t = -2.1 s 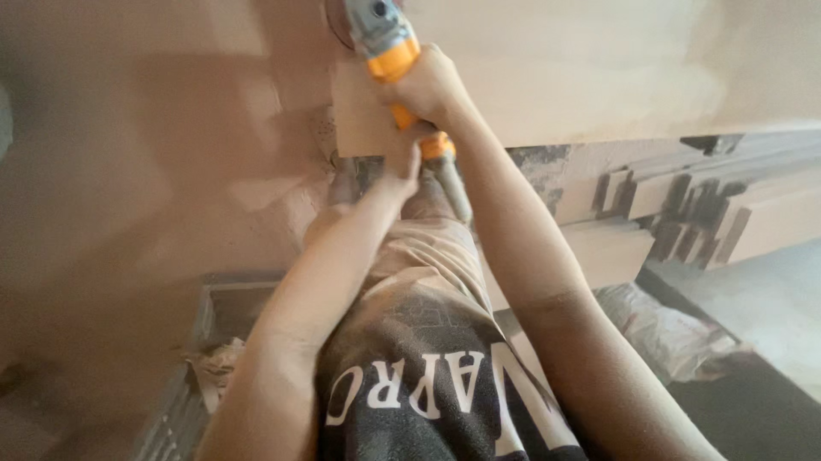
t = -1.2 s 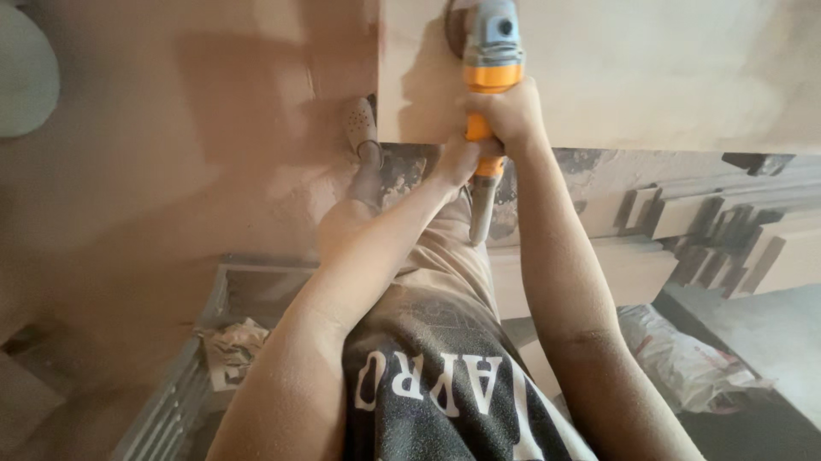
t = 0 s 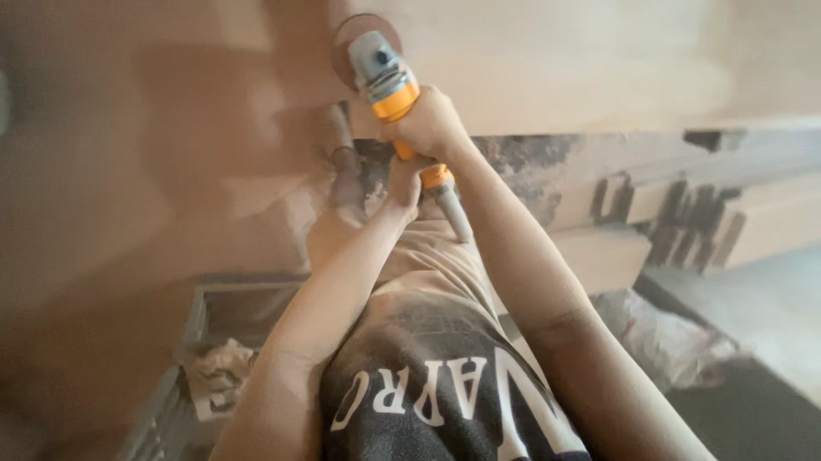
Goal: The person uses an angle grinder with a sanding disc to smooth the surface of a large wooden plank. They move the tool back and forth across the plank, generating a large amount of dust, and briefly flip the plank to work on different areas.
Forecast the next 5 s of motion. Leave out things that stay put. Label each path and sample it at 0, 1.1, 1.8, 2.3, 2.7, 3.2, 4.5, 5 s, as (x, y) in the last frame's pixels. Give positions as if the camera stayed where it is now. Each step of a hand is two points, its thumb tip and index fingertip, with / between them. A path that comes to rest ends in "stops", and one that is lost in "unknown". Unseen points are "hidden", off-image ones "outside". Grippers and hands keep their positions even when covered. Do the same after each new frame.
orange and grey angle grinder with sanding disc: (399, 111) (564, 110) (582, 83) (488, 73) (443, 90) (662, 93) (619, 77) (567, 83)
left hand: (435, 153)/(436, 144) (571, 160)/(567, 155) (577, 141)/(577, 135) (498, 126)/(498, 122) (479, 142)/(479, 135) (643, 132)/(645, 137) (600, 103)/(589, 102) (549, 114)/(547, 106)
right hand: (388, 131)/(402, 111) (549, 122)/(557, 109) (564, 91)/(571, 79) (469, 89)/(479, 80) (443, 112)/(451, 98) (652, 104)/(652, 93) (618, 93)/(620, 78) (588, 100)/(588, 82)

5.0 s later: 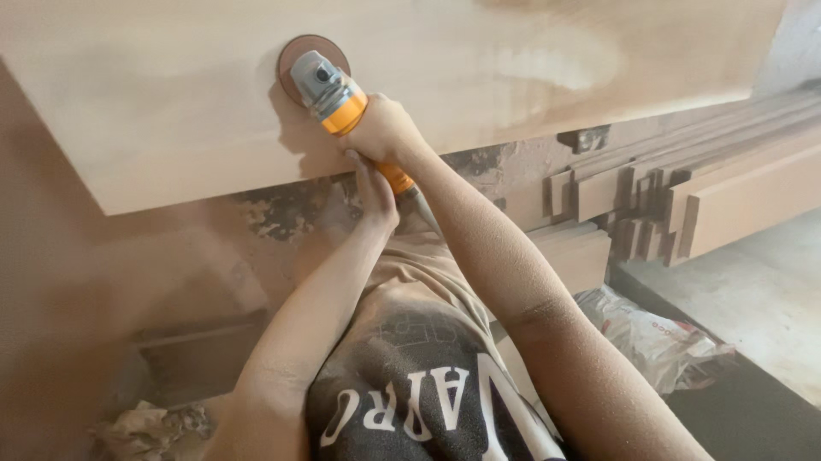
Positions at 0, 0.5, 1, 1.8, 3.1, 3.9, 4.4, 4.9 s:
orange and grey angle grinder with sanding disc: (349, 123) (561, 53) (650, 21) (435, 20) (678, 15) (513, 16) (388, 38) (420, 67)
left hand: (351, 155)/(368, 141) (546, 84)/(541, 89) (641, 48)/(626, 90) (424, 61)/(436, 57) (667, 45)/(647, 85) (505, 52)/(526, 80) (382, 82)/(417, 77) (421, 96)/(441, 88)
right hand: (342, 146)/(354, 123) (557, 69)/(559, 54) (637, 30)/(642, 15) (427, 35)/(437, 20) (664, 23)/(666, 10) (494, 35)/(500, 21) (376, 62)/(386, 47) (420, 86)/(429, 70)

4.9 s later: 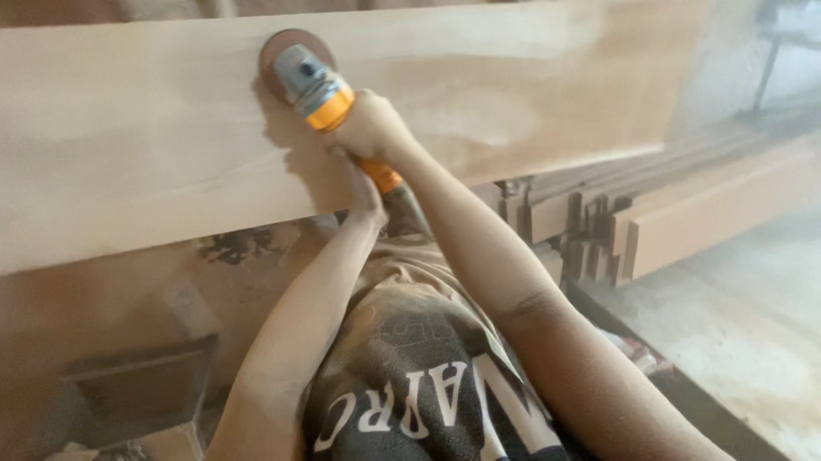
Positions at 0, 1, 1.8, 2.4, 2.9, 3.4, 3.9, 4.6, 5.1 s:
orange and grey angle grinder with sanding disc: (336, 118) (547, 96) (411, 109) (319, 136) (485, 105) (428, 78) (504, 68) (491, 66) (639, 95)
left hand: (341, 144)/(366, 133) (537, 121)/(543, 143) (408, 133)/(435, 158) (328, 166)/(357, 151) (474, 128)/(483, 127) (411, 113)/(433, 113) (496, 98)/(507, 111) (483, 96)/(495, 100) (626, 116)/(606, 149)
right hand: (329, 143)/(342, 123) (530, 111)/(537, 100) (386, 130)/(394, 118) (315, 167)/(327, 150) (470, 126)/(478, 109) (418, 106)/(433, 91) (492, 89)/(497, 75) (484, 91)/(495, 73) (631, 98)/(628, 88)

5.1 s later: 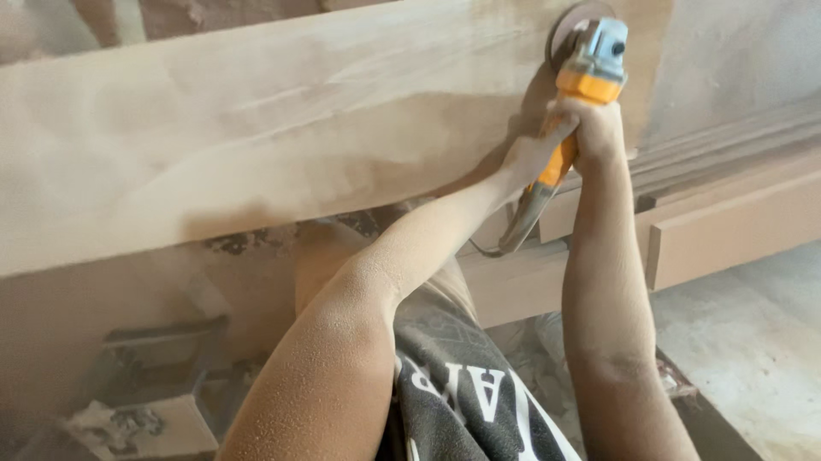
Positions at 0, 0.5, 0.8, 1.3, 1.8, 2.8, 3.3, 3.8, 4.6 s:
orange and grey angle grinder with sanding disc: (584, 96) (454, 133) (369, 141) (257, 164) (367, 174) (490, 154) (389, 162) (290, 189) (518, 124)
left hand: (572, 120)/(562, 156) (453, 159)/(467, 179) (369, 163)/(401, 180) (262, 192)/(301, 185) (358, 192)/(380, 181) (489, 176)/(498, 186) (390, 181)/(404, 178) (309, 203)/(339, 192) (517, 149)/(516, 169)
right hand: (560, 104)/(562, 90) (419, 151)/(426, 141) (335, 166)/(343, 154) (226, 198)/(248, 179) (346, 171)/(354, 174) (501, 141)/(478, 146) (375, 156)/(377, 160) (257, 198)/(299, 192) (533, 111)/(506, 119)

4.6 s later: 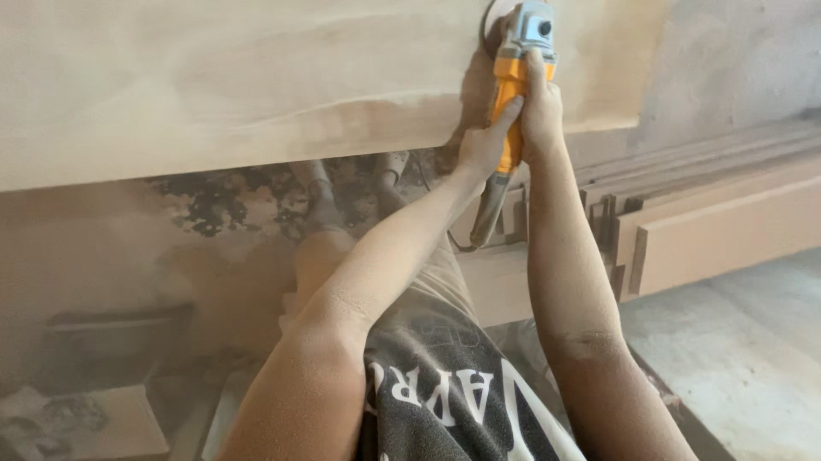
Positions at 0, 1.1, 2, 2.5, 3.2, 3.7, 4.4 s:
orange and grey angle grinder with sanding disc: (521, 79) (244, 102) (583, 153) (488, 157) (310, 157) (404, 155) (528, 158)
left hand: (519, 105)/(515, 136) (274, 126)/(312, 125) (580, 176)/(564, 199) (486, 181)/(488, 198) (319, 179)/(344, 173) (402, 179)/(415, 186) (522, 189)/(515, 202)
right hand: (540, 57)/(509, 75) (196, 100)/(255, 111) (608, 137)/(571, 141) (500, 144)/(476, 152) (276, 154)/(305, 165) (380, 179)/(386, 160) (511, 163)/(511, 149)

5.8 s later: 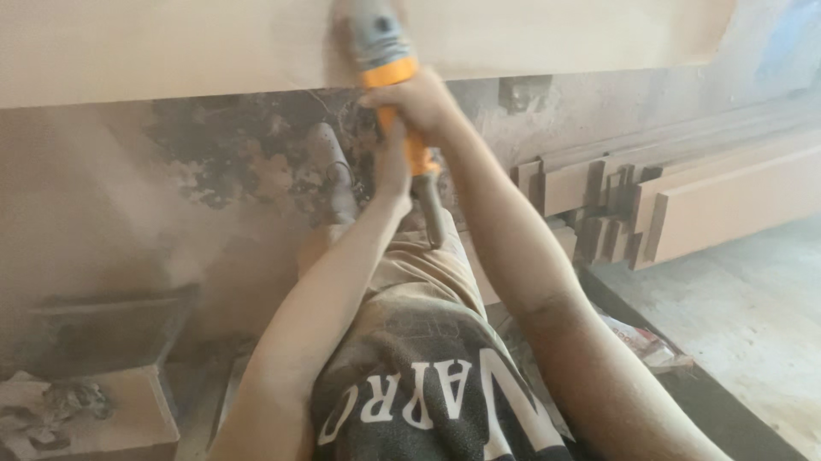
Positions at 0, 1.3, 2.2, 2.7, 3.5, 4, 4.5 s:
orange and grey angle grinder with sanding disc: (391, 82) (567, 67) (332, 83) (523, 126) (529, 117) (403, 116) (414, 120)
left hand: (398, 116)/(418, 131) (563, 104)/(554, 119) (344, 118)/(373, 121) (517, 156)/(515, 167) (527, 148)/(529, 164) (412, 148)/(433, 161) (425, 150)/(441, 161)
right hand: (369, 104)/(377, 93) (552, 74)/(549, 57) (311, 113)/(319, 95) (521, 144)/(517, 127) (514, 127)/(514, 113) (381, 140)/(387, 126) (393, 144)/(402, 129)

